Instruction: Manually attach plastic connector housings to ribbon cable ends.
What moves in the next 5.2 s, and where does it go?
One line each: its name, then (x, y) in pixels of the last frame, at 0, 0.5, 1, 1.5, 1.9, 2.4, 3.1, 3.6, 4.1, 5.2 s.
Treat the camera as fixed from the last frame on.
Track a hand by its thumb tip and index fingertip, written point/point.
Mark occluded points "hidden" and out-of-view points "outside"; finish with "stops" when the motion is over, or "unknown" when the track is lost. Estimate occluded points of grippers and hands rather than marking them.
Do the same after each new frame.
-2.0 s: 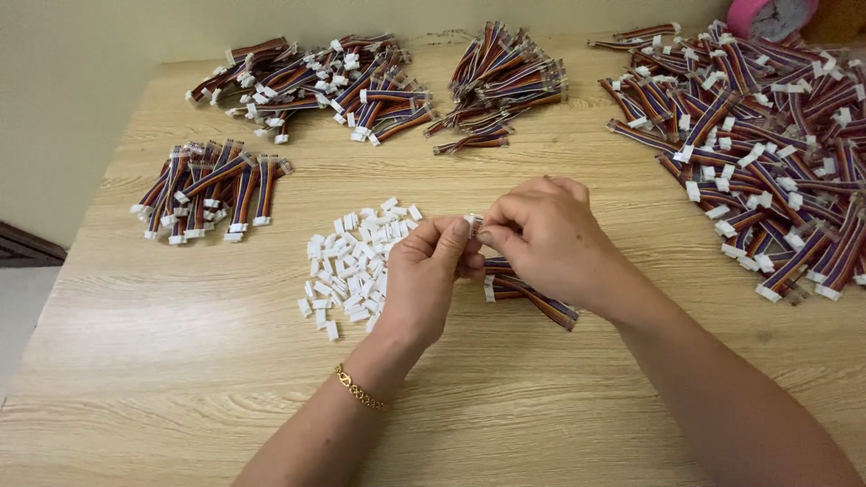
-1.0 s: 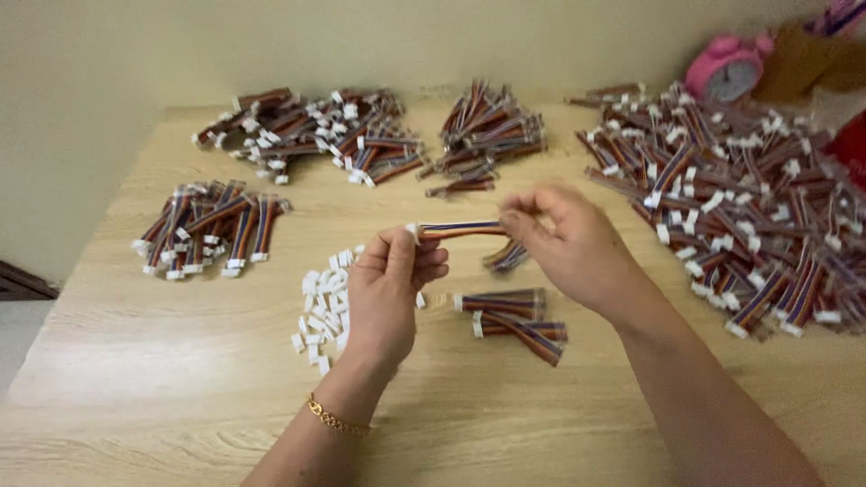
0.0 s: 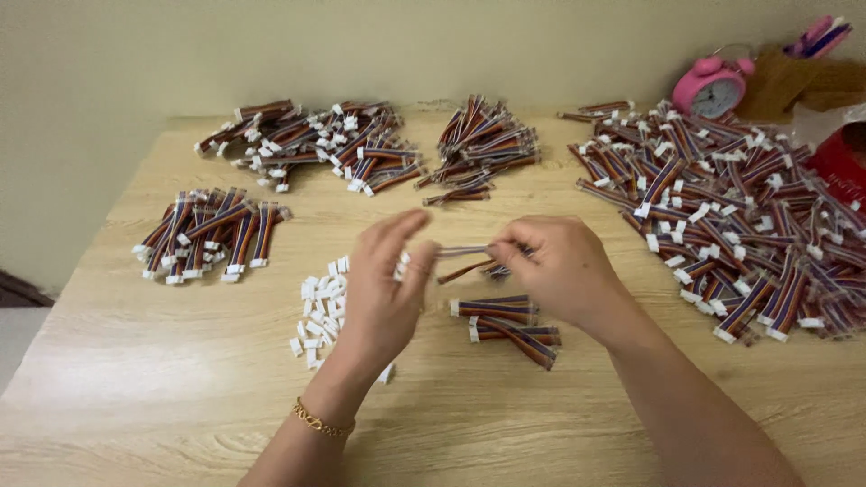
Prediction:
multicolored ribbon cable: (474, 260) (467, 286) (472, 280) (479, 277) (480, 275) (482, 273) (482, 273) (483, 272) (489, 264) (498, 274)
white plastic connector housing: (403, 266) hidden hidden hidden hidden hidden hidden hidden (457, 260) (461, 270)
left hand: (438, 247)/(432, 216) (457, 287)/(467, 293) (445, 287)/(451, 294) (458, 276)/(461, 271) (462, 267)/(461, 263) (461, 262)/(462, 262) (448, 254)/(455, 258) (458, 257)/(464, 264) (453, 262)/(459, 260) (450, 262)/(459, 267)
right hand: (495, 250)/(495, 262) (474, 277)/(485, 290) (493, 261)/(485, 268) (485, 272)/(480, 277) (481, 268)/(475, 271) (478, 264)/(473, 270) (485, 267)/(476, 272) (475, 266)/(470, 275) (486, 263)/(481, 267) (490, 279)/(495, 285)

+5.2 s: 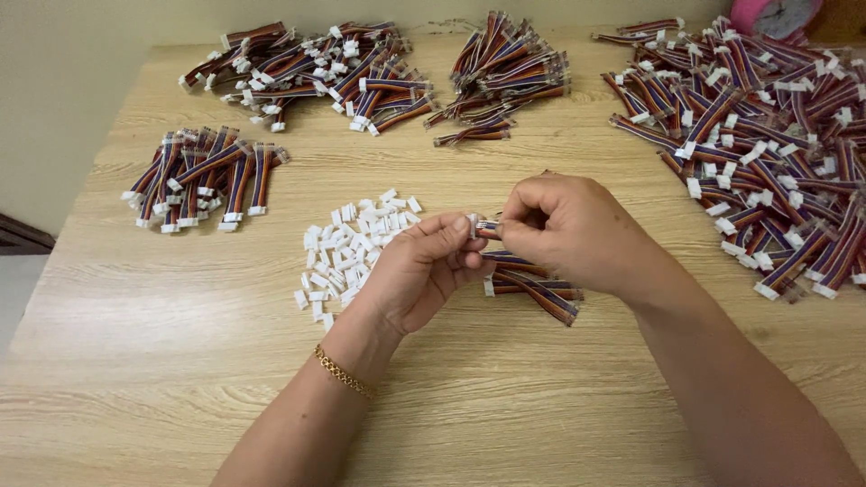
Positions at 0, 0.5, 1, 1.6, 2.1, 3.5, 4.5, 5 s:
left hand: (460, 217)/(470, 222) (468, 218)/(469, 196) (476, 224)/(477, 186) (470, 226)/(479, 221) (460, 218)/(475, 213) (467, 224)/(480, 216) (469, 229)/(480, 236) (475, 227)/(487, 225)
right hand: (505, 236)/(511, 242) (506, 221)/(506, 228) (508, 213)/(500, 221) (505, 231)/(511, 237) (510, 235)/(509, 240) (508, 235)/(515, 245) stops

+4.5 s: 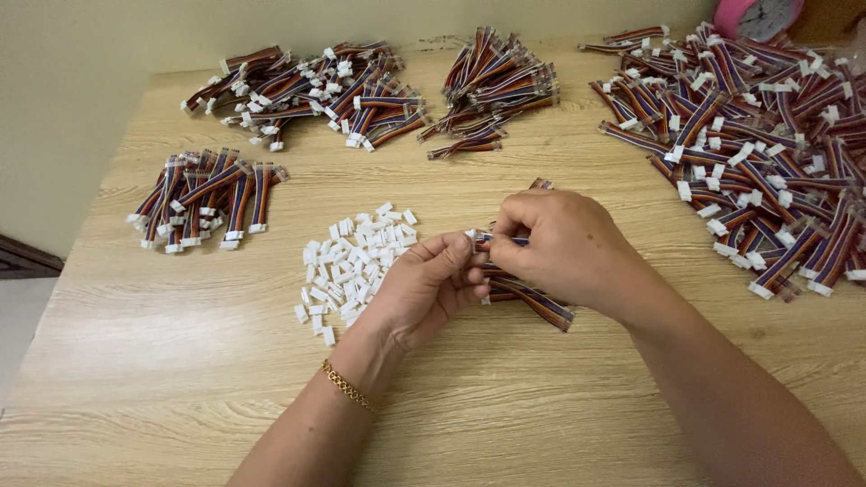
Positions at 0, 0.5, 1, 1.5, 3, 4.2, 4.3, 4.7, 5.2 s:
left hand: (460, 237)/(471, 243) (465, 235)/(477, 233) (466, 235)/(477, 231) (466, 234)/(480, 236) (463, 231)/(474, 239) (456, 227)/(467, 239) (456, 227)/(468, 240) (452, 227)/(462, 217) (456, 229)/(464, 231)
right hand: (498, 241)/(508, 259) (495, 246)/(506, 254) (497, 248)/(501, 254) (494, 244)/(508, 253) (495, 244)/(502, 253) (494, 241)/(494, 243) (490, 243)/(495, 245) (487, 236)/(489, 242) (486, 239)/(484, 243)

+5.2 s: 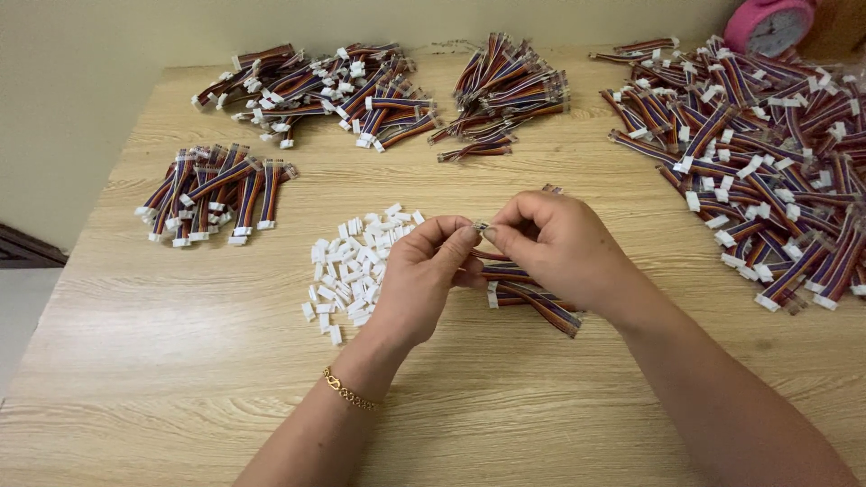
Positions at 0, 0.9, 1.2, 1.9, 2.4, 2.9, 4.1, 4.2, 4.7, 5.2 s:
right hand: (497, 241)/(495, 245) (494, 248)/(488, 250) (488, 246)/(489, 245) (489, 240)/(496, 242) (498, 259)/(504, 262) (500, 250)/(506, 253) stops

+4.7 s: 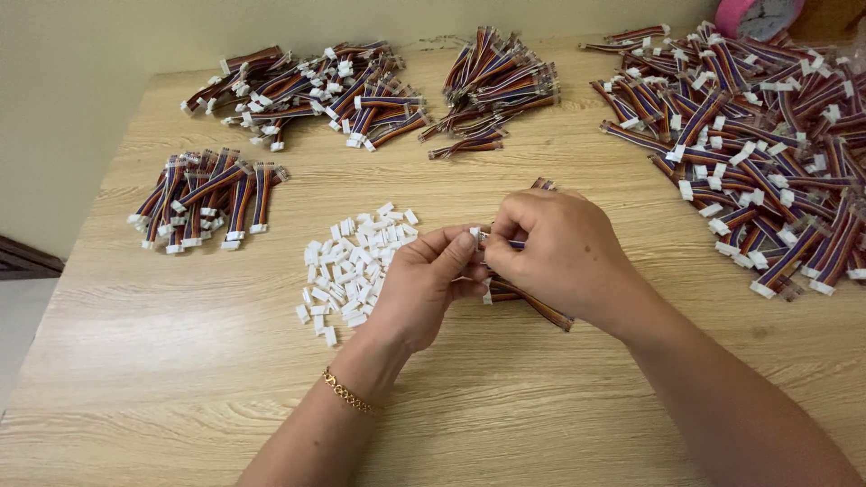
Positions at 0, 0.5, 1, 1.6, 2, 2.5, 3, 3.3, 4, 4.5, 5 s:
right hand: (493, 248)/(506, 255) (493, 243)/(503, 253) (504, 241)/(512, 251) (497, 244)/(500, 246) (492, 236)/(498, 239) (493, 239)/(506, 246) (494, 239)/(504, 247) (500, 240)/(507, 246) (497, 242)/(505, 252) (501, 240)/(502, 255) (505, 240)/(512, 254)

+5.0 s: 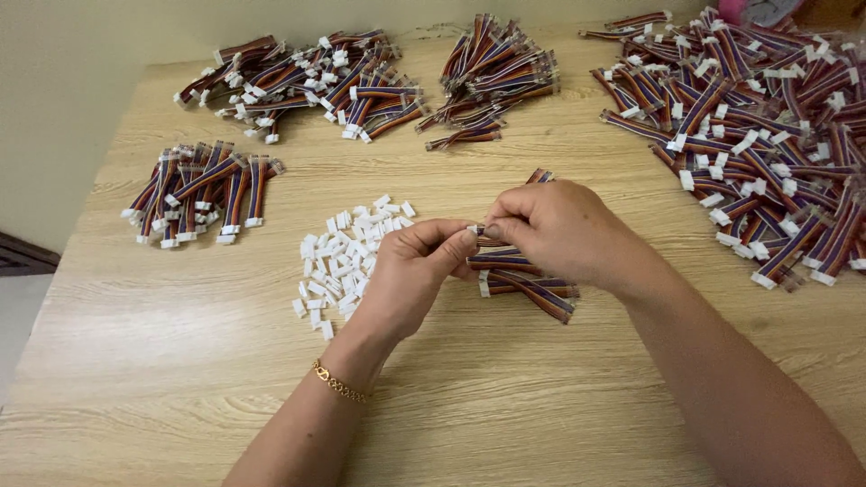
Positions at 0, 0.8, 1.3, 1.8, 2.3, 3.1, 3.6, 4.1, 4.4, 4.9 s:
multicolored ribbon cable: (514, 235) (506, 236) (510, 236) (503, 249) (499, 255) stops
white plastic connector housing: (472, 230) (464, 229) (468, 230) (461, 256) hidden hidden (447, 268) stops
multicolored ribbon cable with bare ends: (529, 191) (529, 191) (529, 191) (529, 191) (521, 200) (438, 187) (419, 200) (412, 204) (406, 206) (402, 200)
left hand: (471, 233)/(476, 228) (462, 230)/(469, 227) (468, 233)/(475, 227) (459, 256)/(461, 239) (470, 252)/(470, 231) (480, 183)/(484, 183) (453, 192)/(460, 185) (458, 191)/(468, 188) (465, 191)/(474, 211) (422, 173)/(435, 189)
right hand: (502, 232)/(510, 247) (493, 237)/(497, 252) (489, 229)/(501, 244) (555, 164)/(554, 161) (534, 193)/(529, 174) (486, 183)/(483, 196) (490, 195)/(486, 207) (482, 200)/(480, 217) (478, 193)/(473, 220) (475, 198)/(472, 217)

